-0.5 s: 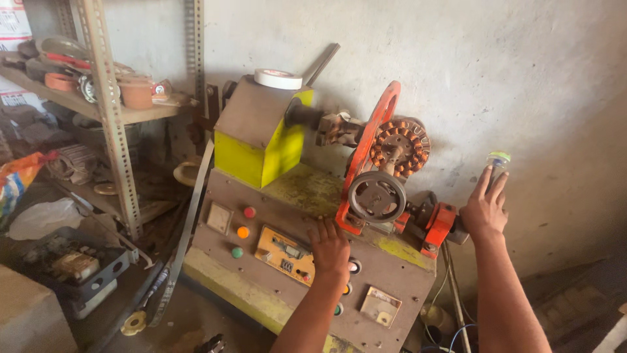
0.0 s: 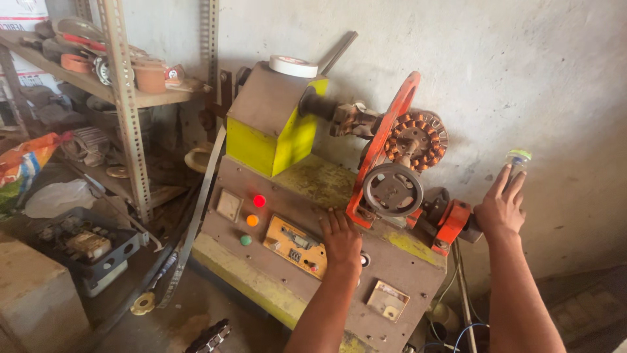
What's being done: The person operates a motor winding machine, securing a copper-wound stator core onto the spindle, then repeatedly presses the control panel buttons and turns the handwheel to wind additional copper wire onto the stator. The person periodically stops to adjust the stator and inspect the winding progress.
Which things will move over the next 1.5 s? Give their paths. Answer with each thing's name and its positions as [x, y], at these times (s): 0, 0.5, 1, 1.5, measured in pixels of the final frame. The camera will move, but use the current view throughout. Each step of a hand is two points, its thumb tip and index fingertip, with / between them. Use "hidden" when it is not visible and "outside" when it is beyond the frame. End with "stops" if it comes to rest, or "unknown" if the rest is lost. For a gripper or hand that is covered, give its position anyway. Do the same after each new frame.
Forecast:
left hand: [350, 243]/[342, 209] [350, 242]/[341, 207] [353, 241]/[343, 206] [411, 212]/[394, 152]
right hand: [482, 205]/[512, 164] [481, 206]/[512, 164] [483, 203]/[518, 160] [506, 137]/[546, 139]

